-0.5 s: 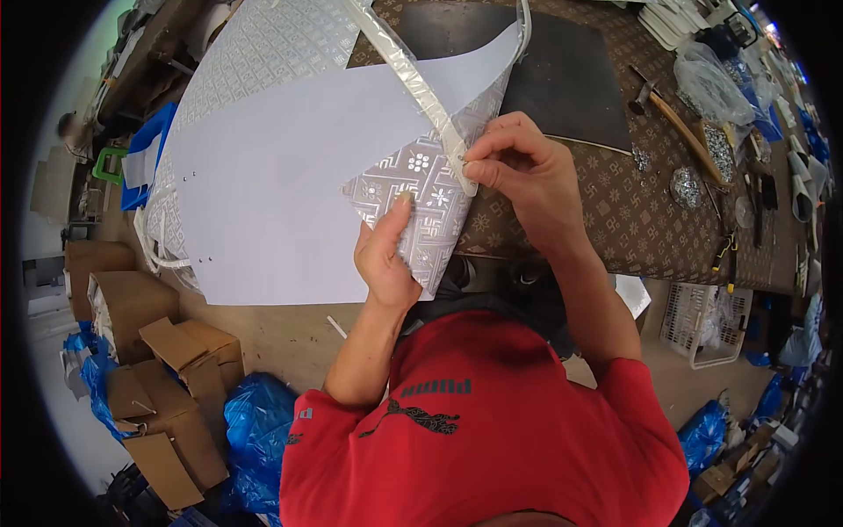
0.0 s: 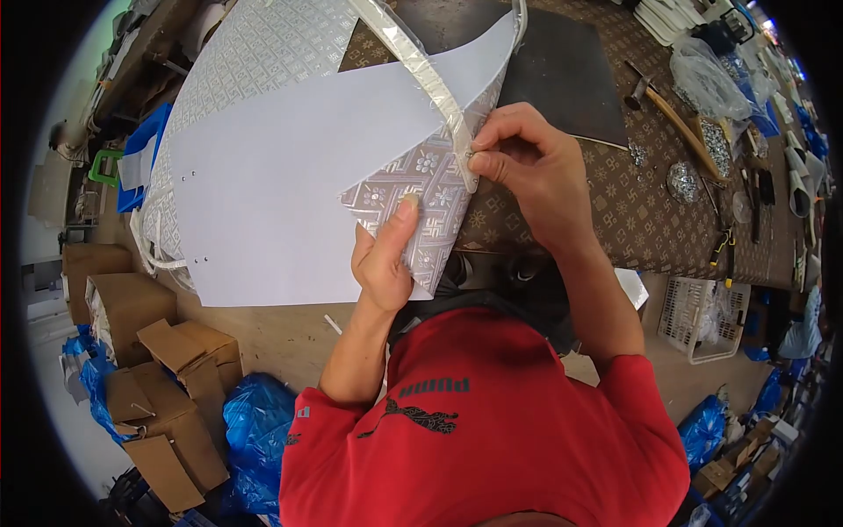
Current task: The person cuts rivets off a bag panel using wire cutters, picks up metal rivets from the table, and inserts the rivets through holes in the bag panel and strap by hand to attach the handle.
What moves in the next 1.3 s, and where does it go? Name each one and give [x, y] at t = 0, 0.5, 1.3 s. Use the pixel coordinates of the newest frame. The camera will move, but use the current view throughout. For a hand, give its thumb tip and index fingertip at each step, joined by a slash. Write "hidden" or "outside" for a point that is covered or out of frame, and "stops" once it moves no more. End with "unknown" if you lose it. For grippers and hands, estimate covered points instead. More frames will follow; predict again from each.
shiny white handle strap: [416, 63] [415, 68] [400, 82]
left hand: [404, 204]/[422, 171] [397, 203]/[420, 175] [390, 192]/[416, 166]
right hand: [469, 168]/[478, 153] [474, 171]/[486, 152] [619, 137]/[618, 127]

